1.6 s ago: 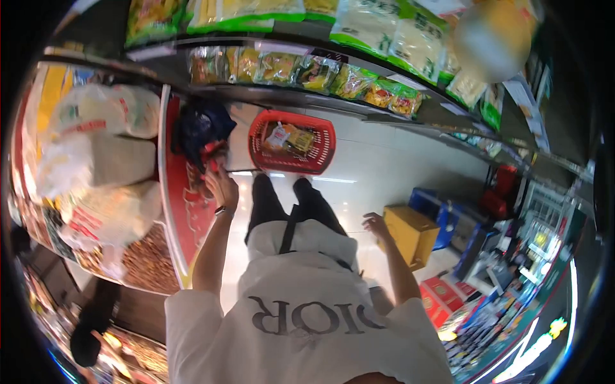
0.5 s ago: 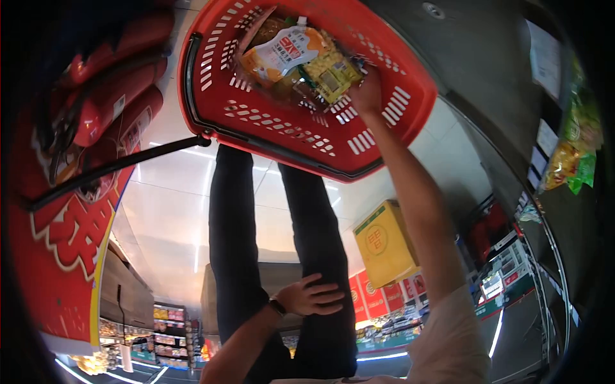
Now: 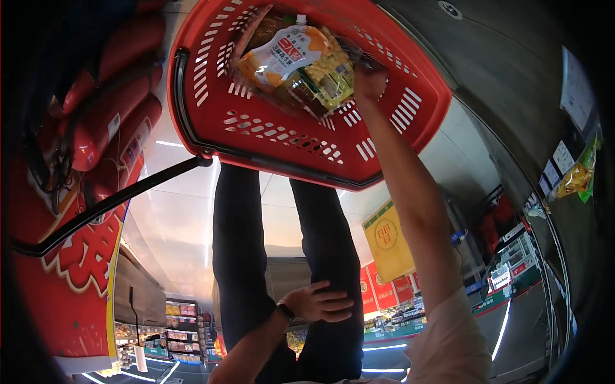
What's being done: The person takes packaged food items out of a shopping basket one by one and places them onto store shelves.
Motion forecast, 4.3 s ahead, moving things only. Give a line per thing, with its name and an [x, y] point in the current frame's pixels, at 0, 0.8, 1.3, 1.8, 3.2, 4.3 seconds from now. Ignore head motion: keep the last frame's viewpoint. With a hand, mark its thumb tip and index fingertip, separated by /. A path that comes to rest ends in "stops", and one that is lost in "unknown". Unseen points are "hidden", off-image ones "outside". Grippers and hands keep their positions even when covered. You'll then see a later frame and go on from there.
red wheeled shopping basket: [306, 88] [306, 88] [306, 88] [306, 88] [306, 88] [382, 206]
teal bag of brown food: hidden [296, 84] [321, 66] [365, 107] stops
left hand: [335, 308]/[349, 314] [320, 311]/[335, 313] [322, 311]/[338, 312] [334, 307]/[349, 311] [311, 274]/[328, 271] unknown
right hand: [360, 61]/[371, 63] [288, 121]/[290, 111] [344, 60]/[348, 53] [307, 46]/[296, 29] [131, 292]/[118, 260] outside

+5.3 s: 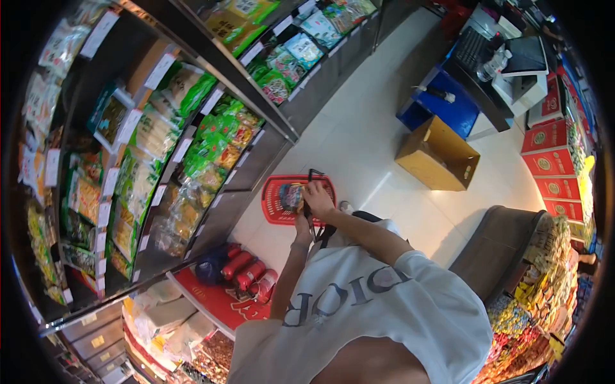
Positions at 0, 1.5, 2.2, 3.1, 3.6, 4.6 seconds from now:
red wheeled shopping basket: [296, 200] [338, 113] [366, 61] [372, 57] stops
teal bag of brown food: [288, 197] [288, 197] [288, 197] [288, 197] [356, 97] outside
left hand: [301, 207]/[307, 212] [345, 143]/[349, 146] [314, 93]/[319, 100] [355, 84]/[356, 84] [355, 94]/[356, 94] [372, 6]/outside
right hand: [303, 207]/[300, 198] [361, 43]/[368, 52] [386, 18]/[397, 12] [379, 104]/[393, 104] [377, 100]/[391, 100] outside/[375, 1]

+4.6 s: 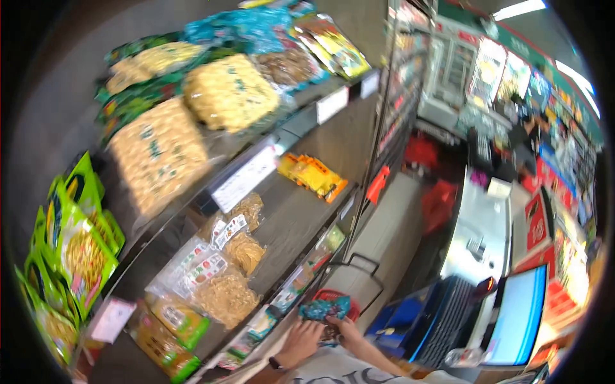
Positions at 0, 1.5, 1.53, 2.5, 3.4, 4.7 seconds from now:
teal bag of brown food: [325, 313] [312, 16] [307, 17] [293, 53] hidden hidden
left hand: [319, 339]/[318, 328] [330, 71]/[293, 36] [325, 73]/[290, 41] [327, 172]/[338, 149] [251, 321]/[247, 305] [290, 337]/[291, 333]
right hand: [329, 318]/[328, 315] [339, 64]/[359, 28] [335, 64]/[355, 28] [322, 65]/[333, 48] [331, 327]/[333, 328] [330, 329]/[332, 326]

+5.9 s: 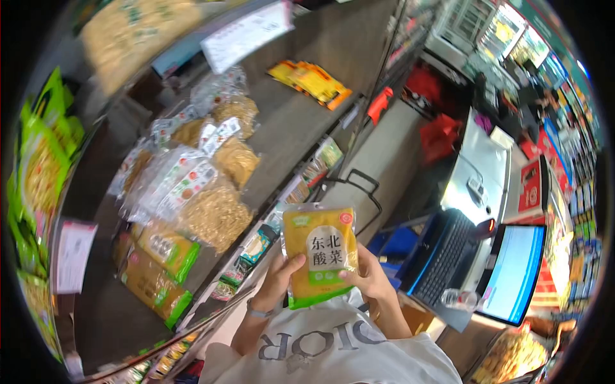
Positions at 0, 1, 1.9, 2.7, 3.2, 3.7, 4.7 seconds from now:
yellow-green pickled cabbage packet: [320, 255] [181, 309] [178, 304] [171, 292] [182, 270] [178, 260] [178, 260]
left hand: [302, 257]/[309, 246] [189, 329]/[201, 309] [170, 337]/[174, 298] [167, 304]/[164, 298] [179, 278]/[164, 265] [209, 297]/[212, 293] [316, 253]/[316, 255]
right hand: [338, 271]/[335, 247] [218, 343]/[184, 328] [205, 332]/[182, 330] [192, 304]/[174, 280] [199, 277]/[184, 264] [266, 287]/[262, 282] [333, 303]/[349, 297]

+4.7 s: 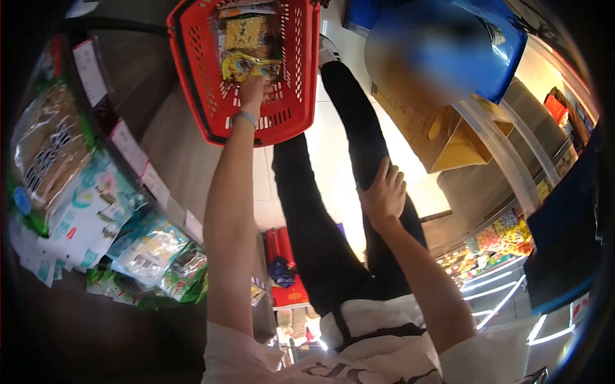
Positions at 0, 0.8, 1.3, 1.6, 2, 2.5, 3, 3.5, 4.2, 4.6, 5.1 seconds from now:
clear pack of yellow ginkgo nuts: [245, 34] [251, 56] [293, 332] outside hidden hidden hidden hidden hidden hidden hidden
left hand: [260, 77]/[264, 77] [253, 59]/[256, 63] [286, 322]/[291, 315] outside unknown
right hand: [363, 185]/[389, 159] [360, 189]/[384, 164] [356, 242]/[351, 216] outside unknown

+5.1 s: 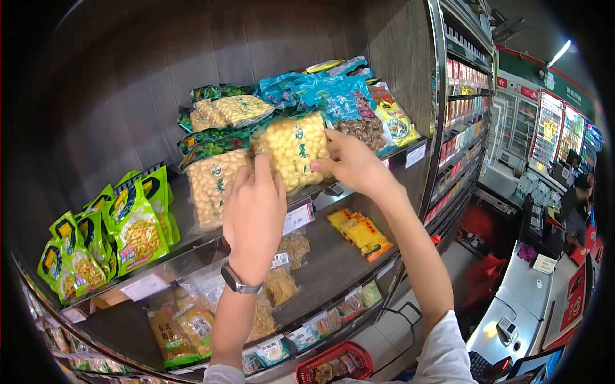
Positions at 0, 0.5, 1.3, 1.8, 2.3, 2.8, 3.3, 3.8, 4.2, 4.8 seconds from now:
yellow packet with brown top: hidden hidden [331, 371] [331, 371] [326, 374] [332, 372] outside [307, 376] [336, 320] [406, 214]
left hand: [275, 180]/[267, 170] [273, 176]/[270, 172] [304, 381]/[306, 382] [316, 379]/[315, 380] [322, 382]/[318, 379] [330, 381]/[327, 382] outside [294, 354]/[303, 366] [286, 329]/[295, 302] [384, 225]/[367, 197]
right hand: [312, 166]/[315, 136] [321, 164]/[330, 133] outside outside outside outside outside [320, 382]/[320, 370] [330, 344]/[329, 339] [406, 250]/[414, 228]

